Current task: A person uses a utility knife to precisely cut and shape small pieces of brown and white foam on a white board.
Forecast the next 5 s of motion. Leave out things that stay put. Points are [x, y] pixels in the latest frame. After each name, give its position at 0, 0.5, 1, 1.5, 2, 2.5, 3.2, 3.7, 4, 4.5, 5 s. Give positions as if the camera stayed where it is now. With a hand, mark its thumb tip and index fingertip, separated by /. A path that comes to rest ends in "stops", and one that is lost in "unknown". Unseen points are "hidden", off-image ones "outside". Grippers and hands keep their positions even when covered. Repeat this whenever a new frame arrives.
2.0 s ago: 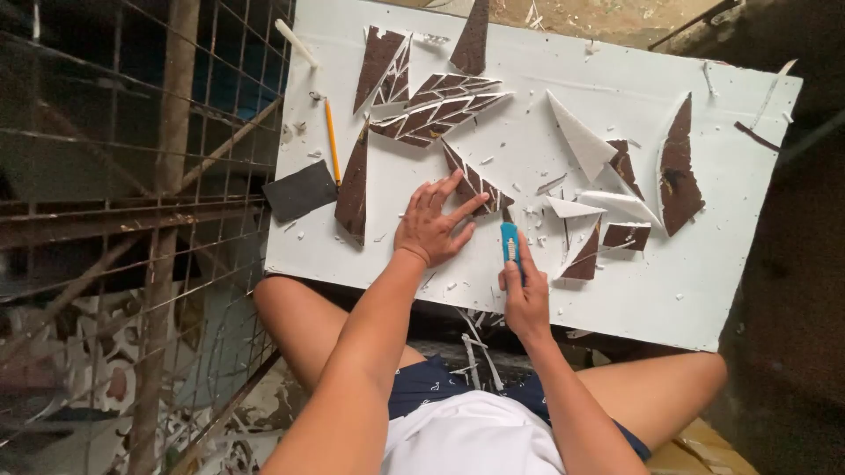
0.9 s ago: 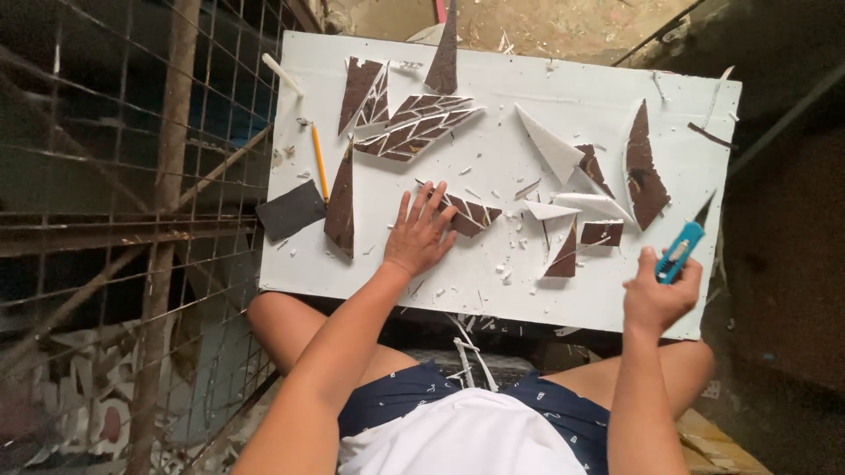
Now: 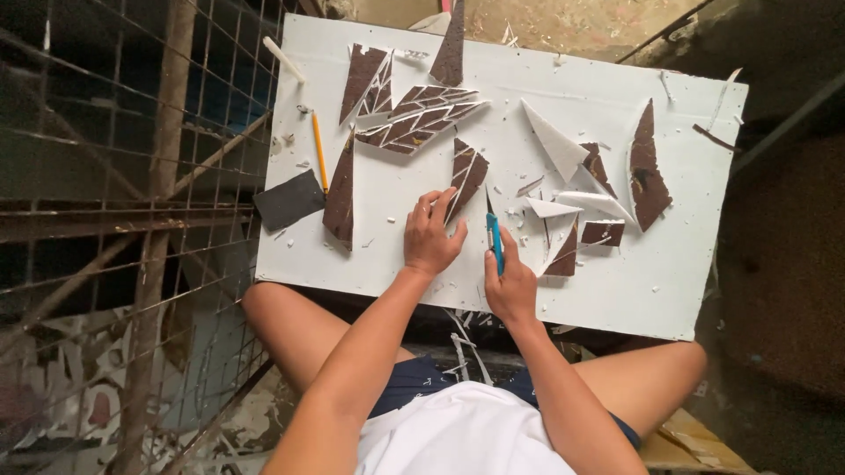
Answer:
blue utility knife: [495, 239] [478, 242] [475, 239] [475, 239] [474, 239] [487, 251] [480, 236] [479, 235] [478, 231] [477, 231] [498, 235]
right hand: [489, 254]/[496, 228] [477, 258]/[481, 227] [475, 258]/[478, 223] [475, 258]/[479, 225] [474, 259]/[478, 224] [486, 270]/[489, 237] [480, 251]/[482, 220] [479, 251]/[482, 219] [479, 248]/[482, 215] [477, 247]/[479, 215] [496, 252]/[502, 219]

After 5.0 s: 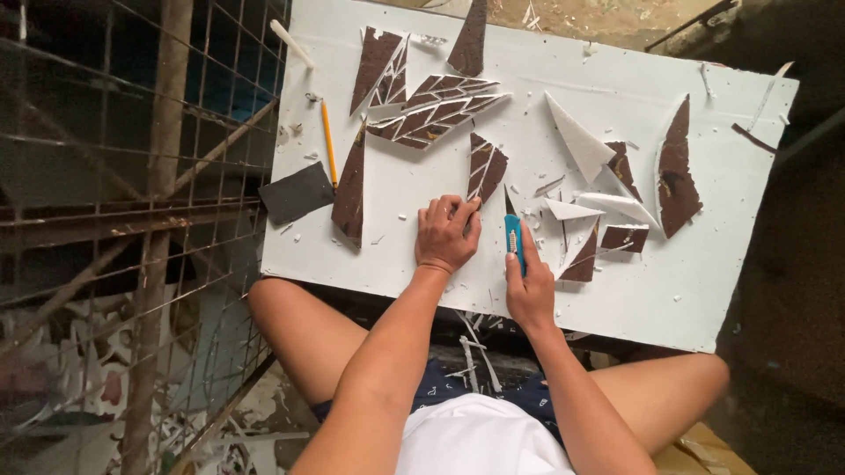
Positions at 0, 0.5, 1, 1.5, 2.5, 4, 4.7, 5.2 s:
blue utility knife: [514, 239] [507, 188] [562, 206] [495, 220] [493, 208] stops
left hand: [476, 214]/[476, 205] [475, 219]/[469, 205] [468, 217]/[478, 193] [474, 207]/[476, 182] stops
right hand: [511, 257]/[519, 221] [473, 202]/[508, 179] [549, 213]/[563, 189] [492, 238]/[498, 202] [491, 232]/[497, 194] [498, 222]/[503, 194] stops

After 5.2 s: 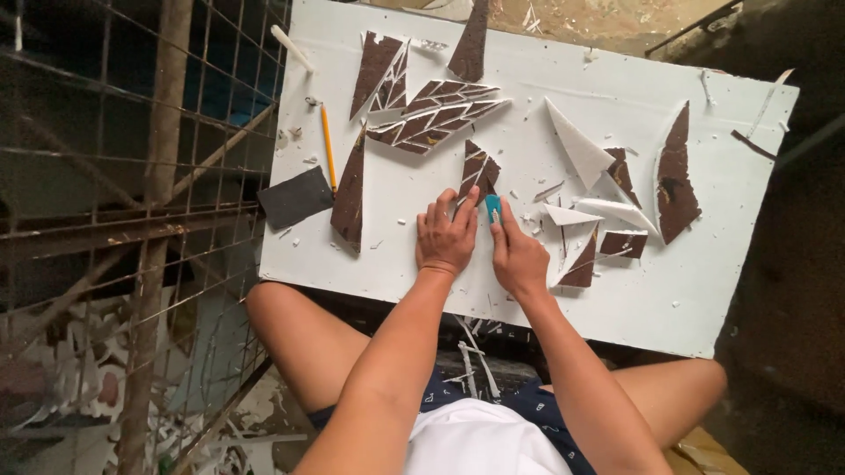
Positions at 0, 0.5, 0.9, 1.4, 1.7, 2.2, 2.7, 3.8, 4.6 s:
blue utility knife: [495, 214] [513, 194] [580, 172] [585, 192] [619, 238] [585, 229] [537, 217] [471, 215] [460, 204]
small brown foam leaf with carved white veins: [478, 174] [478, 173] [477, 175] [526, 186] [567, 205] [537, 199] [484, 175] [491, 180] [493, 179]
left hand: [475, 210]/[478, 188] [474, 210]/[472, 184] [473, 211]/[467, 185] [471, 218]/[461, 192] [489, 223]/[475, 179] [511, 247]/[500, 262] [473, 182]/[469, 175] [476, 188]/[473, 190] [476, 189]/[472, 195]
right hand: [495, 227]/[500, 200] [487, 202]/[509, 196] [553, 176]/[567, 179] [550, 188]/[570, 190] [583, 225]/[601, 233] [554, 218]/[570, 226] [537, 219]/[528, 208] [474, 210]/[469, 198] [461, 197]/[462, 197]

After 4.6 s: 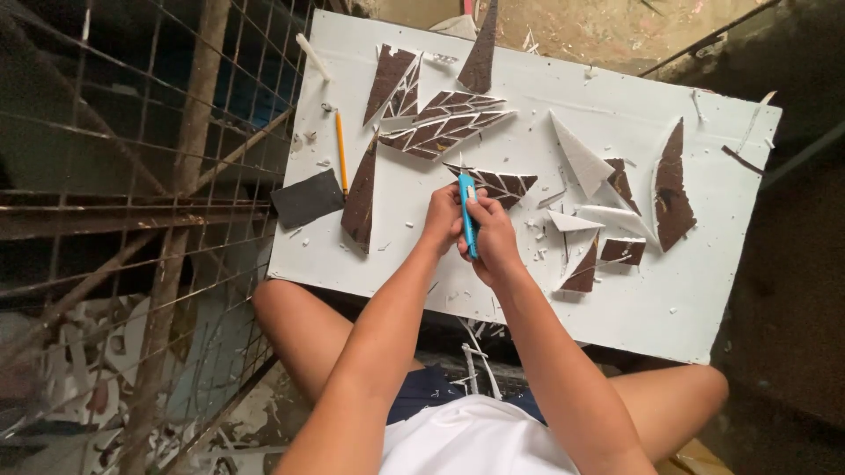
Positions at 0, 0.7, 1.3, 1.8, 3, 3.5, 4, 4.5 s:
blue utility knife: [469, 207] [462, 218] [502, 220] [503, 231] [484, 214] [518, 231] [519, 231] [509, 217]
right hand: [471, 199]/[471, 201] [463, 210]/[464, 212] [506, 216]/[507, 212] [507, 228]/[506, 223] [489, 209]/[488, 208] [522, 229]/[521, 224] [522, 230]/[522, 225] [512, 214]/[513, 212]

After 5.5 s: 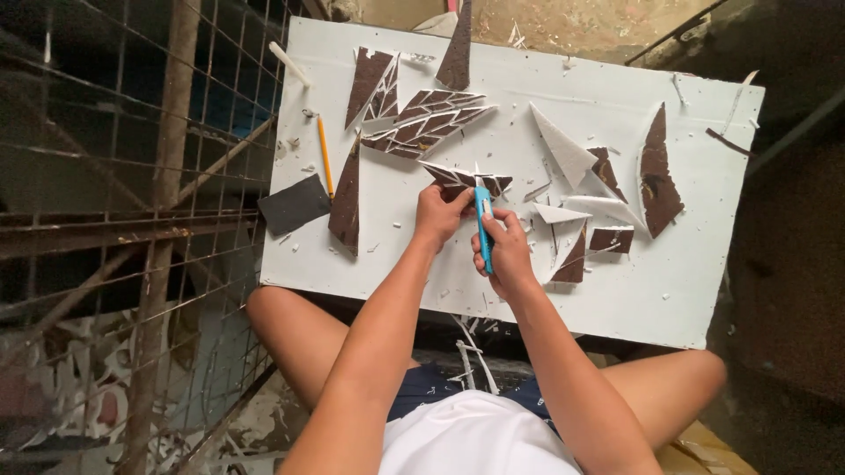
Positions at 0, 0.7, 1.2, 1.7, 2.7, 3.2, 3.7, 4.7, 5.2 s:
blue utility knife: [483, 220] [500, 227] [502, 222] [508, 214] [570, 217] [557, 210] [508, 217] [473, 228] [470, 213]
small brown foam leaf with carved white veins: [470, 183] [458, 178] [459, 177] [458, 178] [519, 198] [507, 186] [472, 175] [476, 182] [478, 182]
left hand: [476, 189]/[468, 192] [460, 186]/[453, 180] [477, 189]/[450, 175] [475, 189]/[451, 175] [495, 166]/[494, 152] [498, 235]/[486, 215] [456, 193]/[448, 188] stops
right hand: [486, 215]/[486, 213] [495, 239]/[493, 210] [500, 231]/[497, 206] [506, 223]/[504, 199] [534, 226]/[548, 223] [520, 214]/[535, 214] [503, 230]/[507, 222] [476, 244]/[473, 217] [474, 228]/[473, 201]

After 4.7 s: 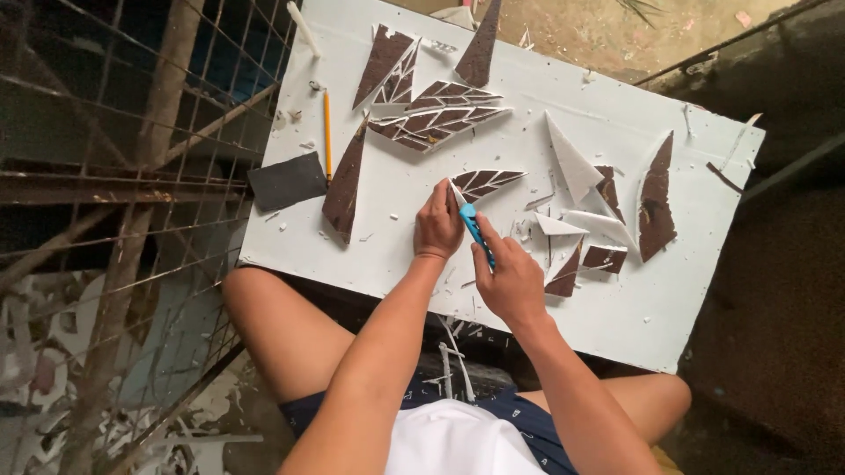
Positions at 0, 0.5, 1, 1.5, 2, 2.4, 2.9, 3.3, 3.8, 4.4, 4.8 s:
blue utility knife: [475, 230] [474, 214] [477, 206] [487, 209] [484, 198] [490, 213] [489, 208] [490, 200] [503, 205] [516, 208] [510, 199]
right hand: [476, 246]/[477, 219] [476, 230]/[478, 203] [479, 224]/[481, 196] [490, 223]/[491, 200] [484, 212]/[487, 187] [492, 228]/[493, 204] [491, 222]/[494, 199] [493, 213]/[494, 192] [506, 216]/[506, 196] [519, 219]/[518, 198] [512, 210]/[513, 189]

